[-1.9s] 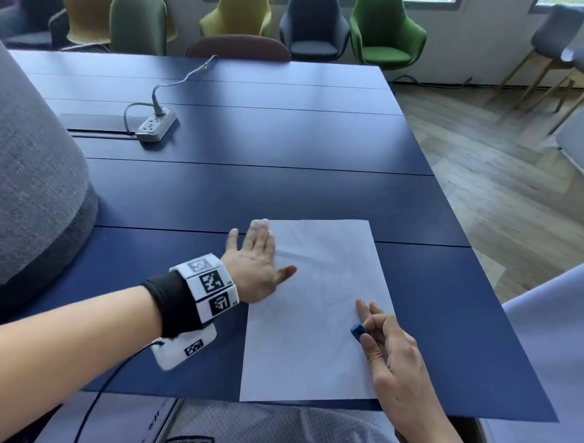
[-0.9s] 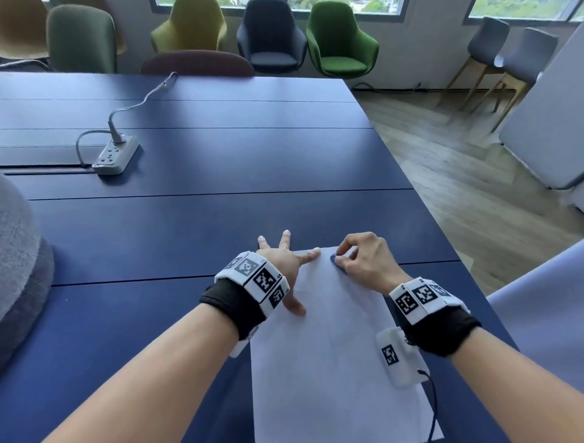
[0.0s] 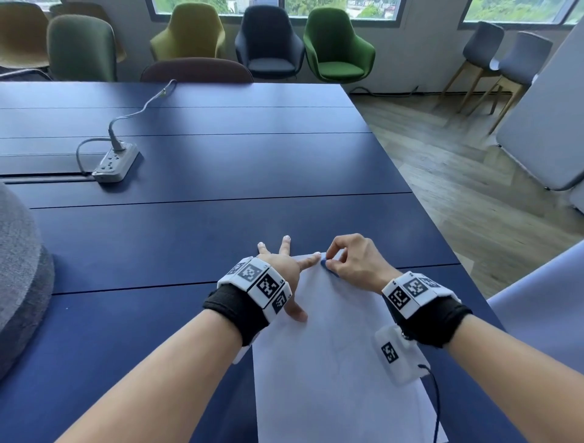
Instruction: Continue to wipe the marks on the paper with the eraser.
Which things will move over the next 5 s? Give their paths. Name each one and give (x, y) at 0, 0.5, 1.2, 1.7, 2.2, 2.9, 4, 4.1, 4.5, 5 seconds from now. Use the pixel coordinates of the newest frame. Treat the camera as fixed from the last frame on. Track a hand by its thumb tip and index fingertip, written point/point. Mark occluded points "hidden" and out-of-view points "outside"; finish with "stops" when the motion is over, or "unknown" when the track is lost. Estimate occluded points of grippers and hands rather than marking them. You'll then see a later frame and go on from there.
small blue eraser: (327, 265) (326, 277) (342, 267) (334, 286) (329, 281) (334, 326) (337, 325) (339, 348) (335, 378) (332, 342)
right hand: (327, 262)/(327, 262) (327, 275)/(328, 276) (340, 263)/(343, 264) (334, 282)/(336, 283) (329, 282)/(329, 283) (331, 323)/(327, 324) (337, 324)/(331, 323) (338, 345)/(333, 346) (335, 374)/(331, 375) (332, 341)/(327, 339)

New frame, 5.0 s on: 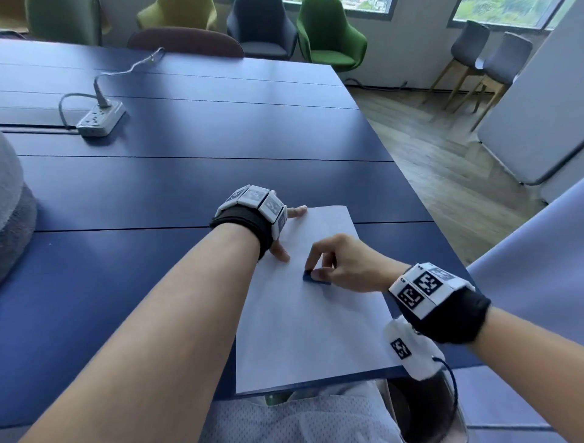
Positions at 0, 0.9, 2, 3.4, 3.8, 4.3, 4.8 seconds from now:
small blue eraser: (312, 277) (320, 304) (325, 307) (317, 327) (318, 226) (312, 225) (316, 218)
right hand: (312, 276)/(308, 275) (320, 303)/(314, 304) (326, 304)/(318, 305) (320, 324)/(312, 323) (319, 226)/(314, 225) (312, 223)/(310, 223) (315, 216)/(314, 217)

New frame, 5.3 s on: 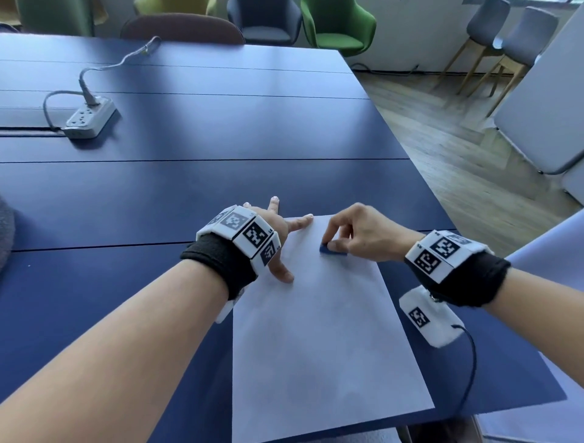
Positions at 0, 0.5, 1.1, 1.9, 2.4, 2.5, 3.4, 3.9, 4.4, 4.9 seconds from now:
small blue eraser: (328, 249) (329, 245) (340, 227) (345, 229) (347, 229) (340, 242) (334, 259) (350, 238) (353, 237) (348, 256)
left hand: (293, 285)/(310, 213) (294, 285)/(311, 214) (288, 287)/(326, 219) (293, 288)/(337, 214) stops
right hand: (328, 245)/(326, 246) (329, 241)/(328, 241) (338, 224)/(340, 224) (342, 227)/(343, 228) (346, 227)/(346, 228) (339, 238)/(340, 240) (334, 256)/(334, 258) (348, 237)/(350, 238) (351, 233)/(353, 235) (347, 252)/(348, 253)

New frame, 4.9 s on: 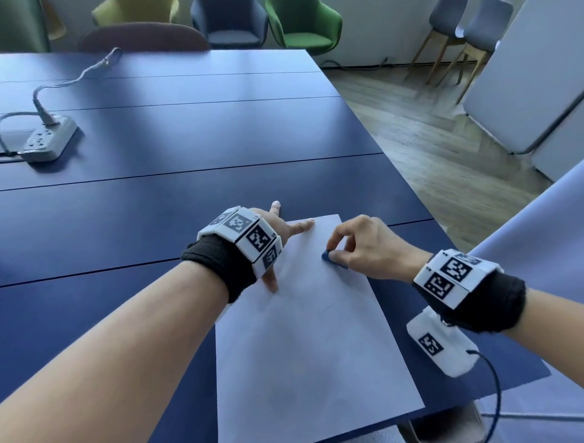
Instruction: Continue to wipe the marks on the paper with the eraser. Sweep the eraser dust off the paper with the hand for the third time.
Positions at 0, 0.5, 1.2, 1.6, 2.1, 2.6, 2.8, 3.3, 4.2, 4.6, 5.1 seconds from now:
small blue eraser: (329, 258) (321, 268) (320, 245) (314, 232) (307, 300) (313, 303) (331, 347) (367, 356) (382, 362) (384, 364) (379, 363)
left hand: (276, 295)/(313, 217) (274, 295)/(311, 217) (276, 296)/(313, 218) (278, 294)/(320, 216) (274, 293)/(310, 217) (275, 293)/(310, 218) (274, 292)/(310, 218) (269, 273)/(273, 201) (367, 376)/(323, 331) (312, 364)/(262, 327) (263, 315)/(199, 276)
right hand: (328, 253)/(329, 254) (319, 260)/(322, 262) (320, 241)/(321, 241) (312, 230)/(313, 229) (305, 295)/(303, 296) (314, 301)/(307, 301) (334, 344)/(329, 339) (373, 358)/(359, 350) (385, 362)/(372, 360) (387, 356)/(375, 365) unknown

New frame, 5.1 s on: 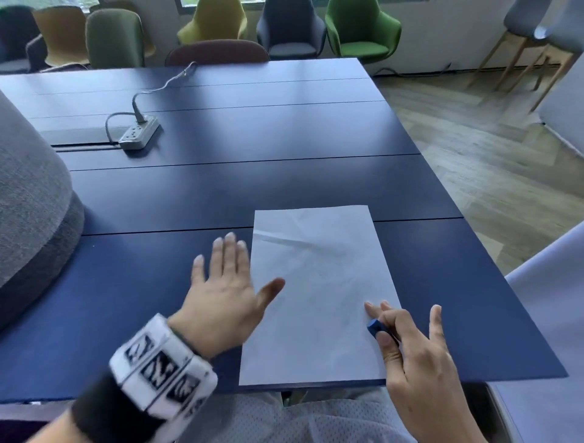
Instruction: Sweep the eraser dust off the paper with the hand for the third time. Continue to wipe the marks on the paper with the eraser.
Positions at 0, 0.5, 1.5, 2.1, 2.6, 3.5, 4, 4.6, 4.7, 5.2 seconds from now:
small blue eraser: (380, 328) (377, 330) (362, 337) (354, 339) (352, 339) (352, 338) (384, 288) (356, 243) (345, 257) (344, 245)
left hand: (282, 268)/(238, 240) (400, 256)/(385, 220) (350, 244)/(339, 211) (330, 256)/(312, 219) (303, 245)/(267, 221) (303, 267)/(277, 228) (313, 294)/(335, 232) (312, 296)/(347, 225) stops

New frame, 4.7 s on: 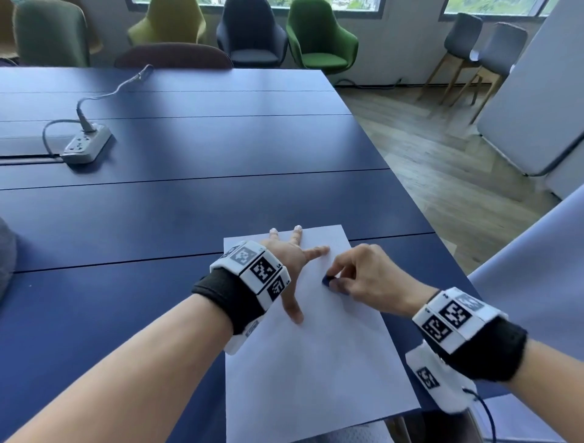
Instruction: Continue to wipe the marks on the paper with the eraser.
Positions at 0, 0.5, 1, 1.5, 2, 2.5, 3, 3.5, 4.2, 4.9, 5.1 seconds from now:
small blue eraser: (328, 281) (326, 268) (329, 299) (328, 283) (325, 315) (338, 357) (328, 292) (329, 265) (338, 267) (347, 288) (342, 266)
right hand: (333, 284)/(328, 283) (327, 270)/(325, 269) (330, 298)/(325, 299) (328, 286)/(327, 286) (326, 314)/(322, 314) (341, 355)/(335, 354) (330, 293)/(327, 291) (329, 265)/(328, 264) (338, 270)/(338, 270) (346, 287)/(345, 288) (345, 265)/(343, 266)

